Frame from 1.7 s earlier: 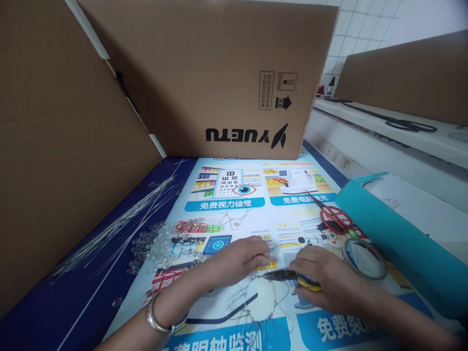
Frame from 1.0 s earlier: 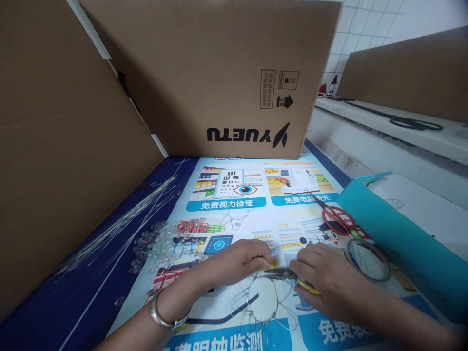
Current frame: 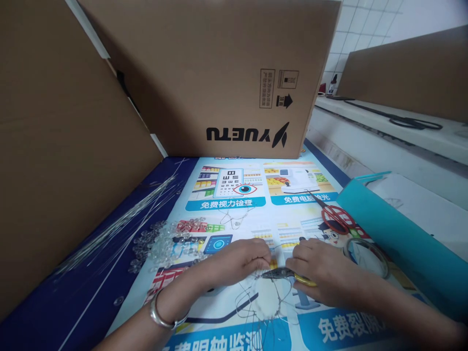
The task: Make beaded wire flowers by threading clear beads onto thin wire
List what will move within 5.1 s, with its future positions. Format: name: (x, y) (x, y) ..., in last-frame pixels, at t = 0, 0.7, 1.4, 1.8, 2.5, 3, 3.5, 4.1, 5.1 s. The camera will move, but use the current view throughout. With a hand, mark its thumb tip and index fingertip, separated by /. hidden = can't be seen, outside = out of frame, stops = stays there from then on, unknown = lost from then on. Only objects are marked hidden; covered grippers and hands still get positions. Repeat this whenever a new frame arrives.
yellow-handled pliers: (292, 275) (293, 273) (294, 270) (293, 270) (293, 271) (293, 273) (293, 272) (303, 266) (299, 268)
wire flower frame: (266, 297) (270, 294) (272, 293) (273, 293) (271, 294) (272, 296) (272, 296) (275, 294) (278, 291)
right hand: (295, 283)/(291, 273) (296, 283)/(293, 272) (299, 283)/(292, 268) (299, 281)/(289, 268) (296, 285)/(293, 273) (298, 286)/(296, 274) (297, 285)/(292, 271) (309, 280)/(299, 268) (305, 278)/(299, 268)

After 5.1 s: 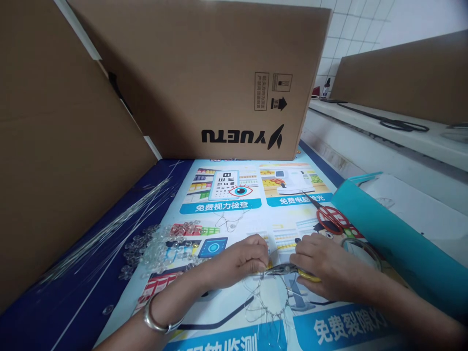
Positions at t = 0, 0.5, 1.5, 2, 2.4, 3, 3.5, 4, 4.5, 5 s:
left hand: (269, 266)/(267, 276) (268, 268)/(266, 279) (268, 265)/(263, 275) (264, 264)/(260, 277) (261, 263)/(260, 278) (263, 265)/(262, 279) (260, 264)/(261, 279) (260, 263)/(260, 278) (262, 264)/(262, 280) (264, 270)/(262, 281)
right hand: (300, 279)/(295, 269) (297, 281)/(289, 268) (296, 287)/(295, 274) (297, 286)/(294, 274) (296, 285)/(294, 274) (298, 287)/(295, 274) (299, 288)/(295, 275) (298, 286)/(297, 277) (299, 288)/(298, 278) (300, 291)/(296, 278)

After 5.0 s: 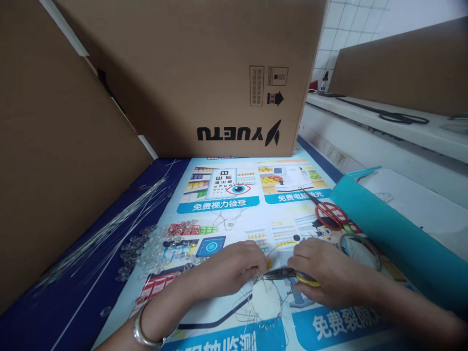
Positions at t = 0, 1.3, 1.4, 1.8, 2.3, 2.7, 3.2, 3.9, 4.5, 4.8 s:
yellow-handled pliers: (293, 274) (317, 292) (316, 291) (315, 288) (314, 286) (311, 279) (313, 284) stops
left hand: (262, 268)/(260, 279) (267, 279)/(262, 285) stops
right hand: (299, 288)/(295, 275) (327, 307)/(319, 294) (324, 306)/(317, 292) (321, 303)/(313, 288) (322, 300)/(312, 286) (317, 293)/(309, 278) (321, 296)/(311, 283) (320, 294)/(310, 279) (314, 295)/(305, 280) (319, 299)/(308, 281)

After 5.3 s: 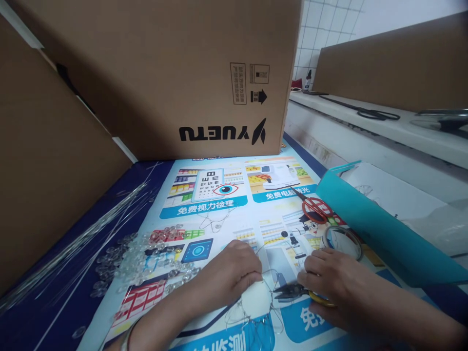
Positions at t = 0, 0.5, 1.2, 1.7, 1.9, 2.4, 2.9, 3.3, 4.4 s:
yellow-handled pliers: (304, 291) (301, 289) (300, 289) (300, 289) (299, 289) (298, 288) (297, 286) (295, 287) (299, 291)
right hand: (313, 304)/(306, 292) (308, 299)/(302, 290) (307, 296)/(302, 289) (307, 296)/(300, 287) (305, 296)/(298, 287) (302, 296)/(295, 286) (304, 301)/(296, 287) (301, 302)/(297, 290) (305, 307)/(298, 295)

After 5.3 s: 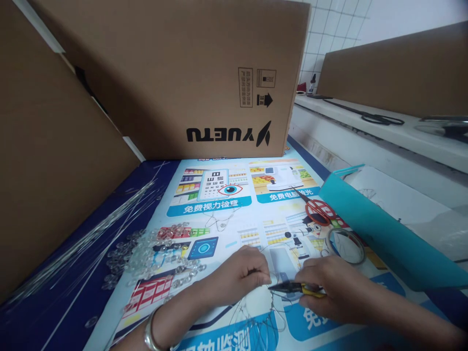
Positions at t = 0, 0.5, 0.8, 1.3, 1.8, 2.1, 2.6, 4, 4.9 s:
yellow-handled pliers: (301, 288) (300, 288) (299, 282) (291, 279) (288, 277) stops
wire flower frame: (257, 300) (258, 299) (259, 296) (260, 291) (260, 286) stops
left hand: (274, 277)/(266, 286) (272, 271)/(265, 281) (269, 264)/(265, 274) (266, 258)/(263, 267) (264, 256)/(260, 266) (263, 255)/(259, 265) (263, 256)/(257, 266) stops
right hand: (305, 297)/(308, 295) (305, 300)/(301, 293) (305, 297)/(297, 282) (294, 291)/(289, 279) (291, 287)/(286, 273) (291, 287)/(286, 274) (290, 287)/(285, 271) (293, 289)/(285, 266) (293, 288)/(288, 274)

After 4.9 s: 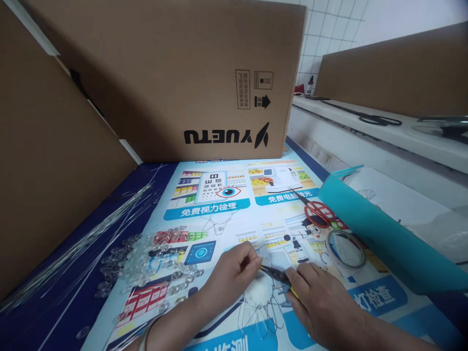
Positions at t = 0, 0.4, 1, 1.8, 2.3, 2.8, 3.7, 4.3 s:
yellow-handled pliers: (287, 281) (288, 282) (287, 282) (290, 283) (291, 283) (295, 279) (303, 246) (299, 245)
left hand: (260, 257)/(253, 269) (260, 258)/(254, 269) (259, 259)/(253, 271) (259, 258)/(259, 267) (258, 258)/(255, 268) (259, 260)/(259, 269) (257, 255)/(265, 252) (233, 270)/(250, 259)
right hand: (292, 293)/(287, 278) (291, 291)/(285, 276) (291, 292)/(286, 277) (293, 292)/(286, 279) (294, 292)/(289, 283) (299, 289)/(291, 275) (304, 255)/(301, 238) (307, 270)/(293, 243)

